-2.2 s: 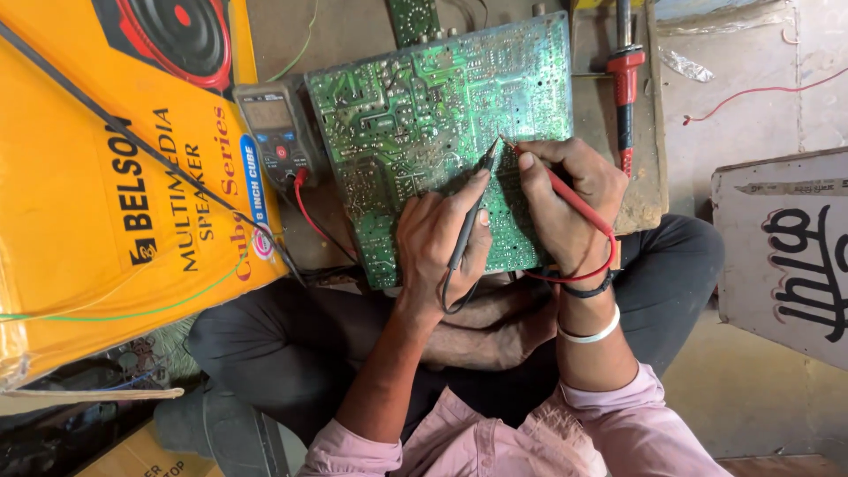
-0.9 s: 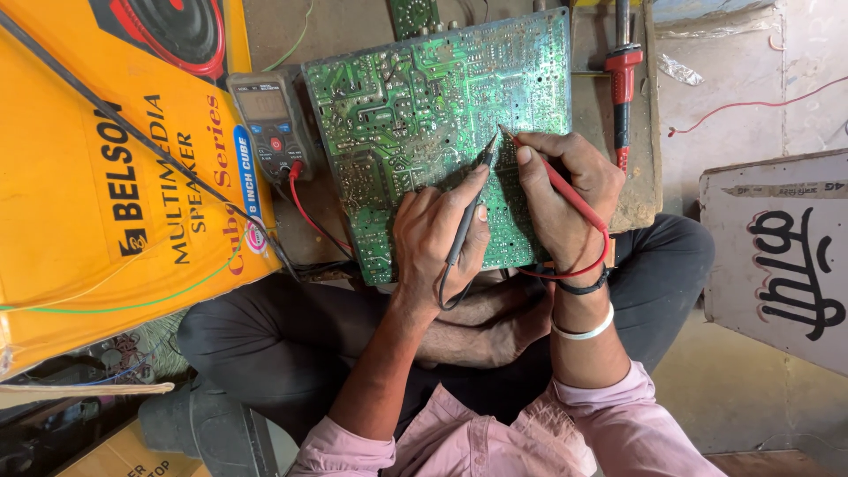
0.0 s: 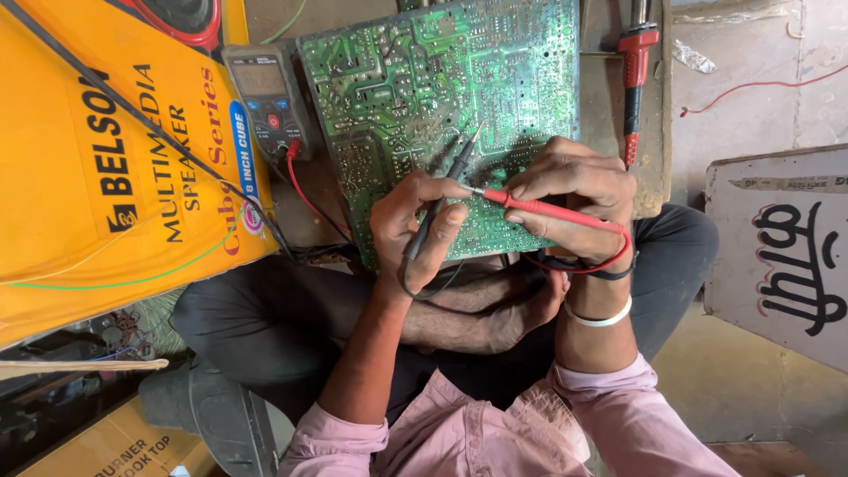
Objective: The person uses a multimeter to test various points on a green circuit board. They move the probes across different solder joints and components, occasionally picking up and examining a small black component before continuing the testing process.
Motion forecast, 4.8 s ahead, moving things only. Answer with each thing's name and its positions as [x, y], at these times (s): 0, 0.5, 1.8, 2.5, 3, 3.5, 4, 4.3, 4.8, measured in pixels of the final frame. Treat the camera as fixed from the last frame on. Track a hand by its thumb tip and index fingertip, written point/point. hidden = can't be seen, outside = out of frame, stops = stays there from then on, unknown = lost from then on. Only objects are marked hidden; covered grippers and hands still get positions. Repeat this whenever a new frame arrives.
black multimeter probe: [441, 193] [439, 207] [326, 189] [345, 183] stops
red multimeter probe: [546, 209] [548, 209] [490, 188] [488, 194] [487, 200] [485, 196] [492, 193] [494, 190] [494, 183]
green circuit board: [444, 126] [444, 126] [434, 141] [437, 137] stops
left hand: [464, 209]/[459, 191] [470, 209]/[463, 201] [327, 201]/[335, 173] [342, 199]/[354, 171] [343, 202]/[359, 175] [345, 203]/[361, 182] stops
right hand: [511, 221]/[520, 195] [508, 225]/[515, 197] [484, 204]/[475, 170] [480, 205]/[469, 177] [481, 211]/[466, 185] [480, 210]/[467, 181] [485, 206]/[473, 174] [488, 205]/[477, 170] [488, 198]/[478, 166]

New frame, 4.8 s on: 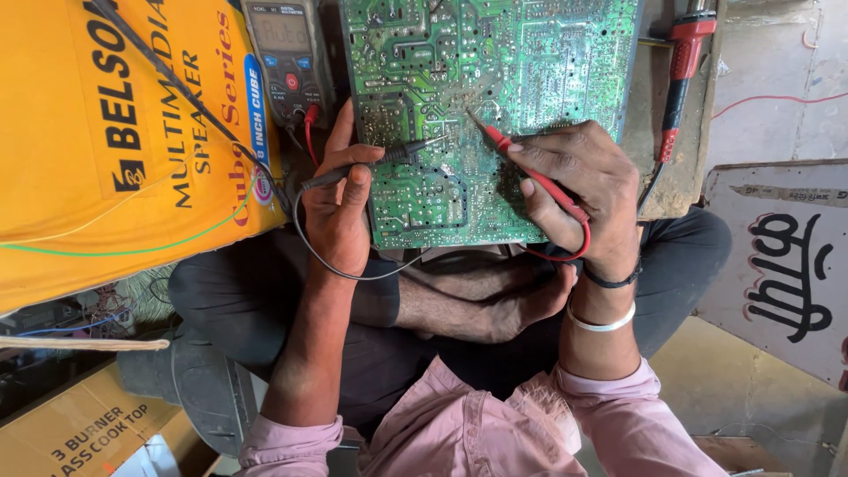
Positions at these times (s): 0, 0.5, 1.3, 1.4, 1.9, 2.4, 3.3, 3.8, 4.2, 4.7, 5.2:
red multimeter probe: [531, 171] [529, 171] [529, 170] [529, 169] [528, 163] [529, 161] [553, 191] [557, 175] [564, 213] [541, 223] [542, 218]
right hand: [522, 186]/[517, 151] [519, 186]/[515, 153] [521, 182]/[514, 152] [521, 183]/[513, 151] [523, 174]/[516, 141] [526, 168]/[518, 142] [539, 186]/[538, 170] [552, 179]/[536, 148] [525, 196]/[522, 181] [504, 213]/[499, 197] [511, 200]/[516, 187]

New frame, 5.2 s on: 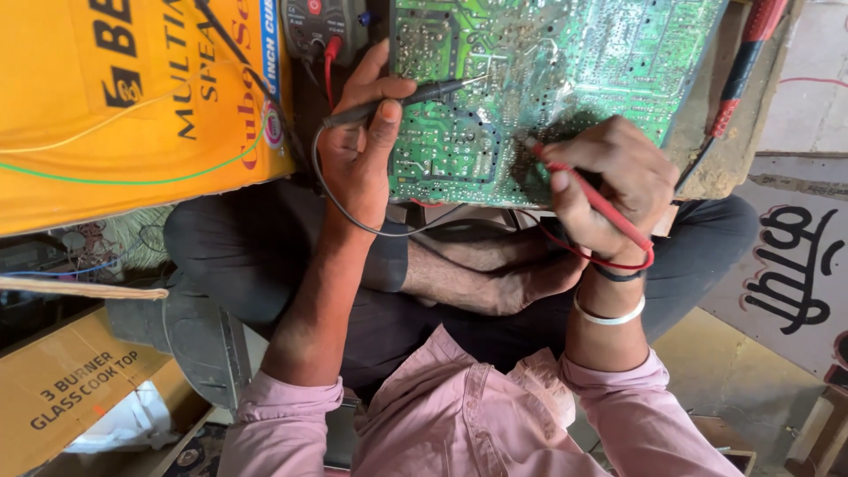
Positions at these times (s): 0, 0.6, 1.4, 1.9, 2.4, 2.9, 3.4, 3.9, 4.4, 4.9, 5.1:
red multimeter probe: [584, 189] [642, 180] [621, 171] [622, 169] [623, 168] [621, 168] [621, 168] [623, 171] [626, 179] [627, 187] [625, 190]
right hand: [552, 167]/[559, 152] [629, 143]/[624, 123] [598, 133]/[598, 120] [598, 131]/[598, 116] [601, 128]/[601, 115] [600, 124]/[597, 112] [600, 123]/[598, 114] [605, 127]/[600, 114] [605, 143]/[601, 126] [601, 160]/[597, 137] [597, 165]/[590, 141]

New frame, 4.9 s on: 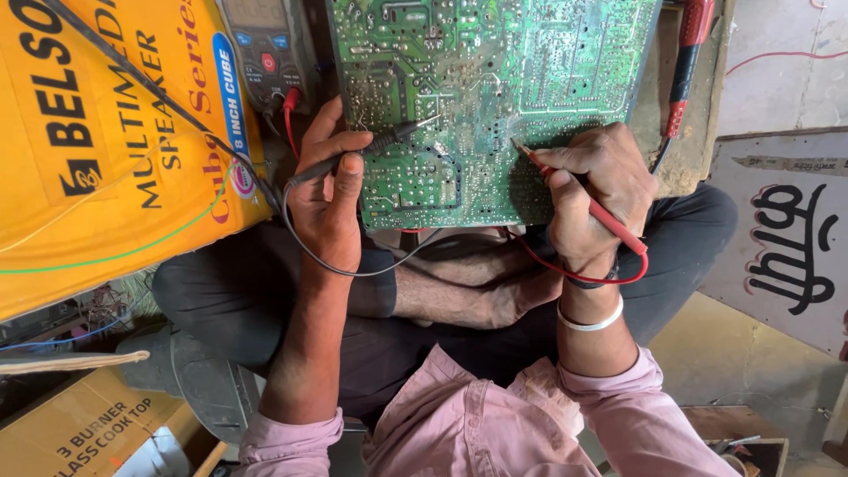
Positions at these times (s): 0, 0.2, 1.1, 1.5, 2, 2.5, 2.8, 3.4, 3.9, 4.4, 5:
black multimeter probe: [363, 148] [361, 150] [362, 150] [361, 150] [360, 150] [358, 149] [357, 149] [360, 149] [360, 147] [358, 161] [323, 152]
red multimeter probe: [583, 200] [582, 203] [581, 198] [594, 206] [594, 208] [589, 172] [584, 177] [653, 205] [535, 318] [505, 254] [507, 268]
green circuit board: [493, 90] [491, 92] [490, 96] [490, 96] [490, 97] [489, 97] [488, 96] [481, 94] [483, 109] [485, 151] [479, 152]
worn wooden drawer: hidden hidden hidden hidden hidden hidden hidden hidden [466, 227] [447, 229] [416, 244]
left hand: [354, 164]/[366, 143] [353, 165]/[364, 141] [354, 165]/[367, 142] [354, 167]/[367, 145] [354, 167]/[367, 143] [352, 167]/[365, 144] [352, 166]/[363, 144] [354, 165]/[364, 136] [352, 163]/[360, 133] [346, 178]/[355, 142] [338, 151]/[350, 136]
right hand: [555, 178]/[548, 156] [554, 182]/[543, 160] [551, 169]/[540, 153] [568, 174]/[550, 160] [565, 181]/[552, 161] [570, 148]/[590, 125] [561, 152]/[579, 133] [655, 207]/[676, 179] [500, 291]/[493, 279] [485, 250]/[494, 215] [489, 261]/[498, 237]

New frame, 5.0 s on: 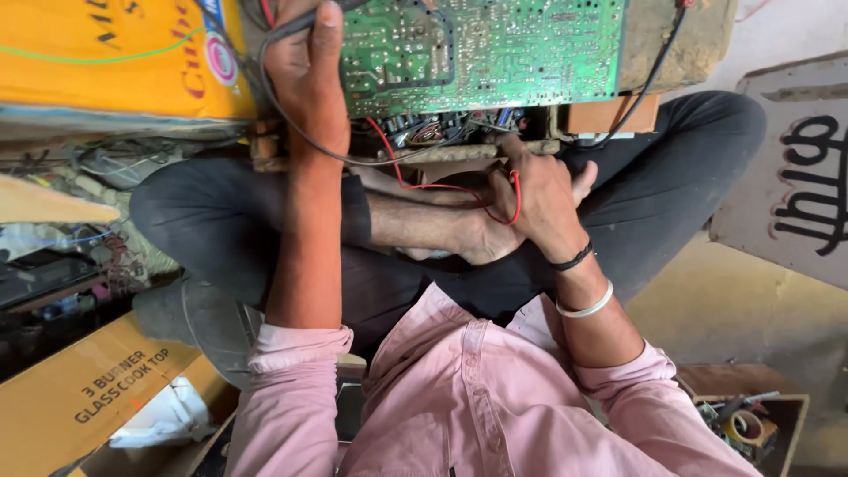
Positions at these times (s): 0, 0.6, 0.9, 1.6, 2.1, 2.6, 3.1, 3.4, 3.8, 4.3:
black multimeter probe: [311, 17] [339, 2] outside stops
red multimeter probe: [513, 182] [538, 195] [520, 212] hidden hidden hidden hidden hidden hidden hidden
green circuit board: [482, 20] outside outside outside outside outside outside outside stops
small black switch component: hidden hidden hidden hidden hidden hidden [507, 174] [590, 86] outside outside
left hand: [328, 12]/[342, 3] [333, 12]/outside [336, 9]/outside [332, 8]/outside [331, 11]/outside [324, 6]/outside [330, 15]/outside [329, 2]/outside stops
right hand: [494, 174]/[504, 148] [511, 179]/[500, 148] [495, 212]/[482, 173] [472, 220]/[455, 185] [483, 178]/[474, 157] [422, 175]/[444, 129] [503, 193]/[510, 169] [565, 104]/[587, 74] outside outside

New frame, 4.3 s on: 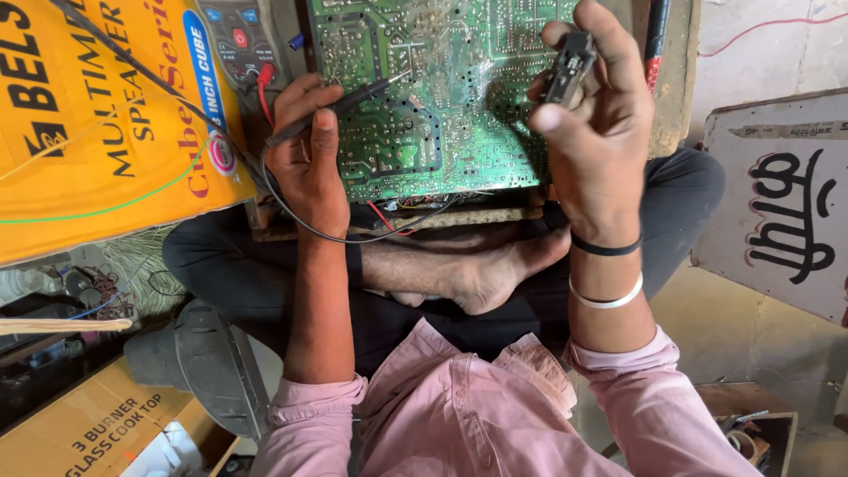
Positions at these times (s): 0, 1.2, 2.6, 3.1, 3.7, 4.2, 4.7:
small black switch component: [568, 70] [498, 141] [547, 169] [547, 162] [524, 149] [530, 128] [530, 128]
right hand: [546, 108]/[588, 20] [475, 187]/[521, 109] [560, 170]/[525, 167] [561, 169]/[523, 156] [519, 170]/[511, 124] [498, 161]/[541, 141] [515, 160]/[529, 123]

